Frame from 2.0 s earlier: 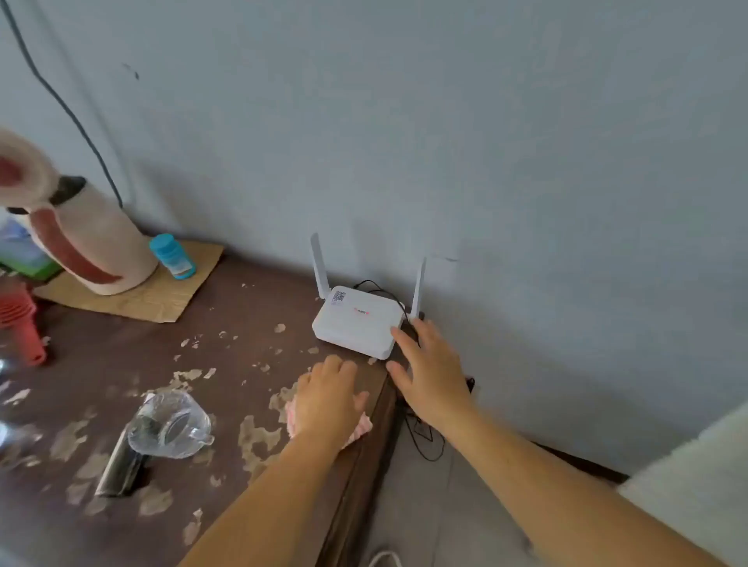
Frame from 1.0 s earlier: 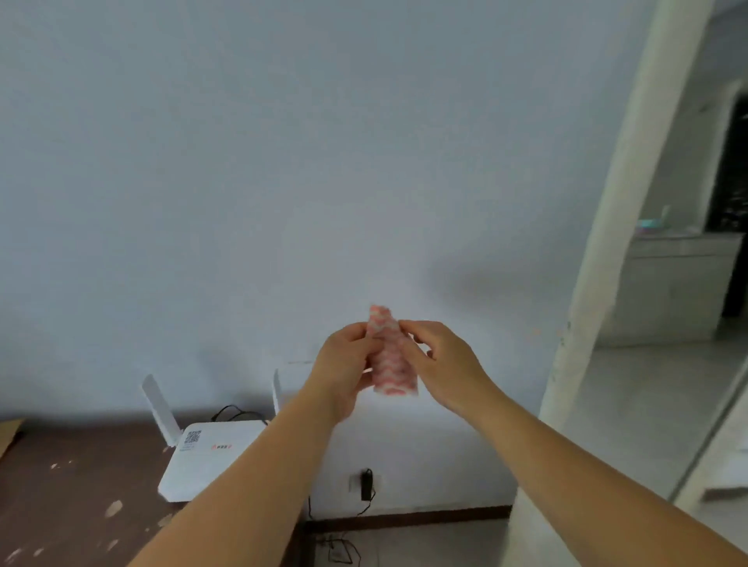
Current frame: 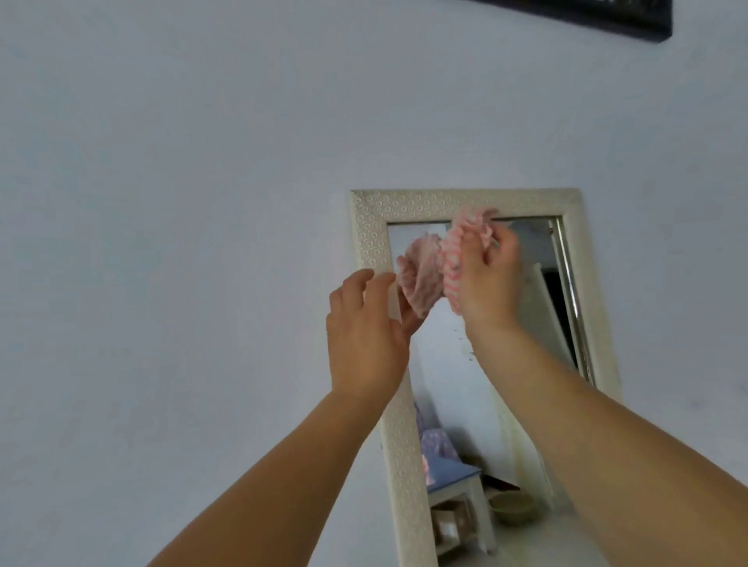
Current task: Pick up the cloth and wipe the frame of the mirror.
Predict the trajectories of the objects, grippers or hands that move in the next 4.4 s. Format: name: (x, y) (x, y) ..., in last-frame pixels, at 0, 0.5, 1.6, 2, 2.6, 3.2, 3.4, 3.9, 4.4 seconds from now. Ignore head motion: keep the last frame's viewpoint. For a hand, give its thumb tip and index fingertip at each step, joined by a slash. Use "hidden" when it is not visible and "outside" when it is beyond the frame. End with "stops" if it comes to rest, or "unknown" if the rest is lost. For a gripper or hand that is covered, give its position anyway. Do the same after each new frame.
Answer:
pink cloth: (465, 251) (447, 336) (467, 289) hidden hidden (584, 452) (571, 449) (506, 395) (478, 390)
left hand: (377, 317)/(387, 280) (380, 313)/(372, 267) (401, 318)/(379, 269) (396, 322)/(379, 272) (397, 328)/(389, 279) (399, 356)/(388, 308) (397, 364)/(389, 315) (395, 380)/(391, 331) (391, 393)/(391, 346)
right hand: (474, 226)/(476, 221) (420, 365)/(414, 323) (437, 308)/(450, 267) unknown

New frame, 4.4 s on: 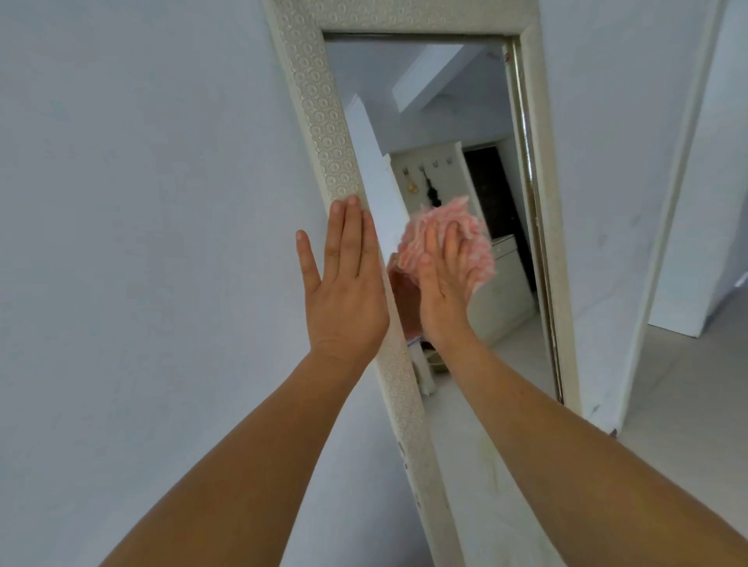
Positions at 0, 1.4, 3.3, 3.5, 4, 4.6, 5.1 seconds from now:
pink cloth: (449, 243) (499, 405) hidden hidden (543, 417) (519, 506) (478, 462)
left hand: (361, 259)/(353, 205) (390, 347)/(400, 297) (405, 397)/(389, 370) (417, 423)/(403, 404) (440, 491)/(426, 468) (447, 517)/(434, 491) (450, 552)/(439, 522)
right hand: (422, 250)/(434, 213) (481, 390)/(482, 386) unknown

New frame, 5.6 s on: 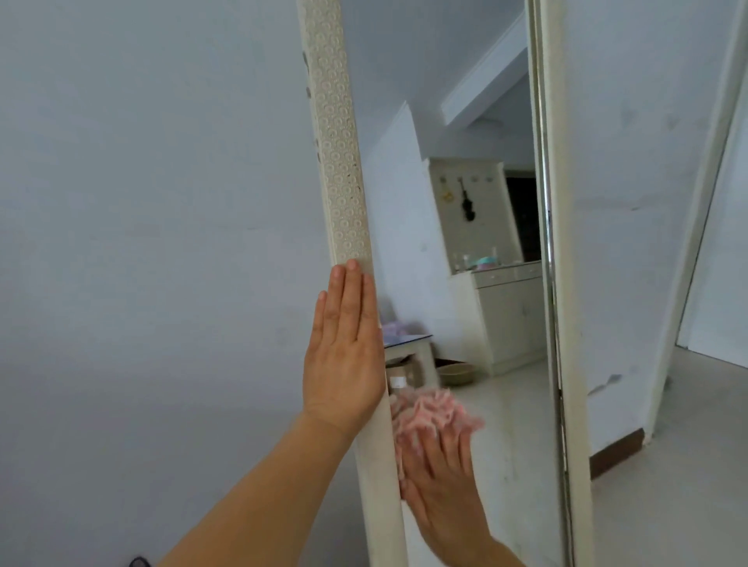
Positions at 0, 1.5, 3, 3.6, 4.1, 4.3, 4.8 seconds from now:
pink cloth: (435, 419) (540, 402) (497, 349) (466, 508) outside outside (513, 562)
left hand: (364, 323)/(354, 270) (403, 407)/(418, 363) (381, 453)/(411, 407) (388, 459)/(413, 414) (405, 546)/(426, 494) outside/(423, 514) outside/(429, 521)
right hand: (404, 469)/(405, 420) (517, 388)/(526, 385) (468, 365)/(479, 331) (434, 495)/(471, 465) outside outside (489, 541)/(513, 527)

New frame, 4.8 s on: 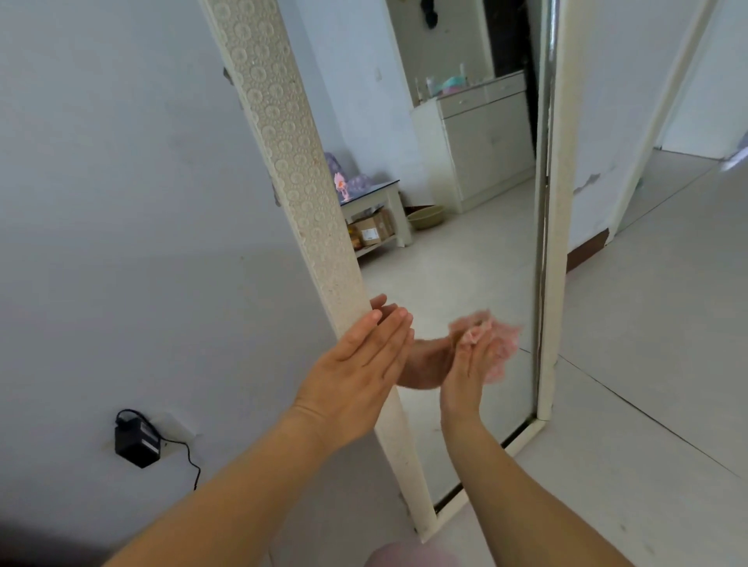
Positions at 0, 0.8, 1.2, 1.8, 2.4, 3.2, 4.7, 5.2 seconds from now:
pink cloth: (491, 345) (507, 376) (540, 286) (486, 425) (430, 407) (471, 457) (511, 392) (523, 407)
left hand: (388, 370)/(406, 324) (425, 370)/(441, 327) (433, 378)/(438, 336) (420, 413)/(439, 365) (395, 435)/(416, 392) (393, 472)/(391, 454) (391, 485)/(392, 480) (403, 497)/(401, 488)
right hand: (467, 333)/(491, 319) (502, 345)/(483, 358) (514, 291)/(538, 269) (494, 404)/(472, 411) (428, 402)/(413, 401) (474, 451)/(466, 438) (505, 390)/(502, 383) (523, 387)/(505, 393)

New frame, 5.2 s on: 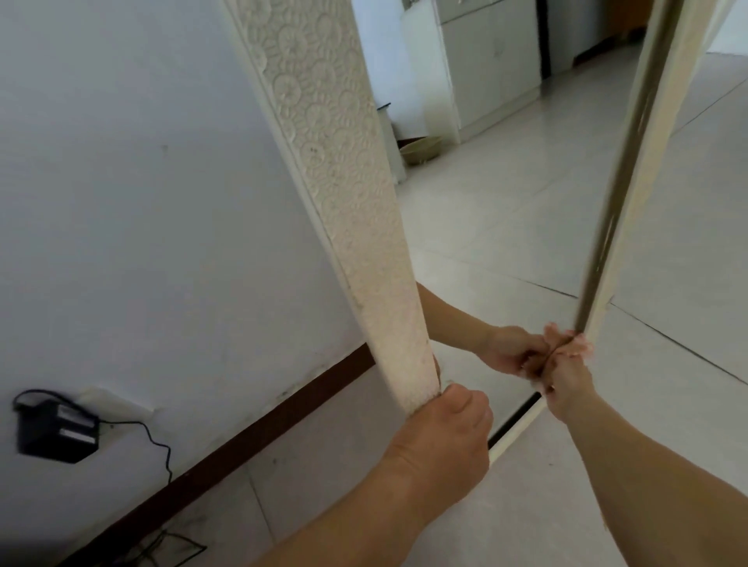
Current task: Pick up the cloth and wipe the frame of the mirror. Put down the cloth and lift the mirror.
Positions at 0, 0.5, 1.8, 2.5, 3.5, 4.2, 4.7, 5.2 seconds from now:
pink cloth: (566, 353) (493, 398) hidden hidden hidden hidden hidden hidden
white-framed full-length mirror: (485, 187) (485, 187) (485, 187) (485, 187) (485, 187) hidden outside hidden
left hand: (426, 479)/(424, 468) (462, 435)/(458, 420) unknown
right hand: (565, 328)/(541, 336) (507, 423)/(484, 395) unknown

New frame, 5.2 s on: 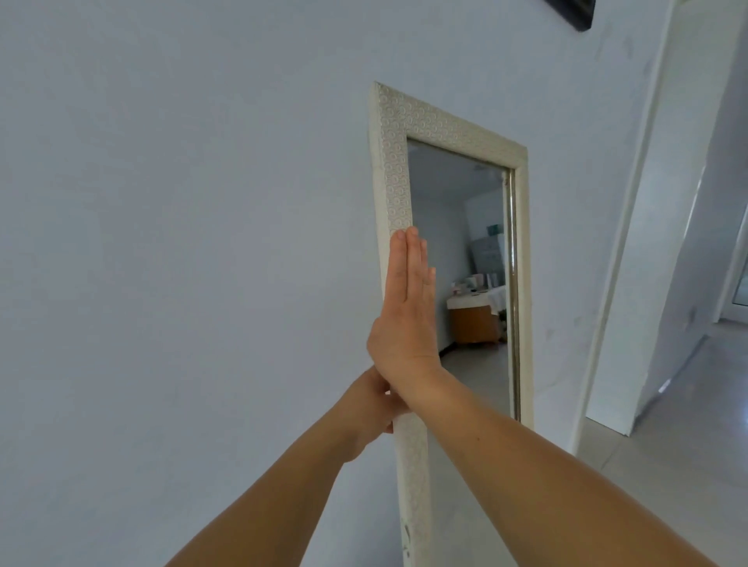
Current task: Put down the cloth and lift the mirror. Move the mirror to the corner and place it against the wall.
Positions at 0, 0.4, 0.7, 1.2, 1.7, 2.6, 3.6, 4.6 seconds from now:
white-framed full-length mirror: (458, 345) (540, 357) (648, 371) outside outside outside outside hidden
left hand: (418, 395)/(425, 376) (561, 418)/(563, 400) outside/(696, 378) (732, 409)/(716, 372) (685, 328)/(686, 340) (683, 388)/(679, 403) outside outside
right hand: (397, 317)/(407, 230) (512, 322)/(554, 217) (705, 314)/outside outside outside outside outside unknown

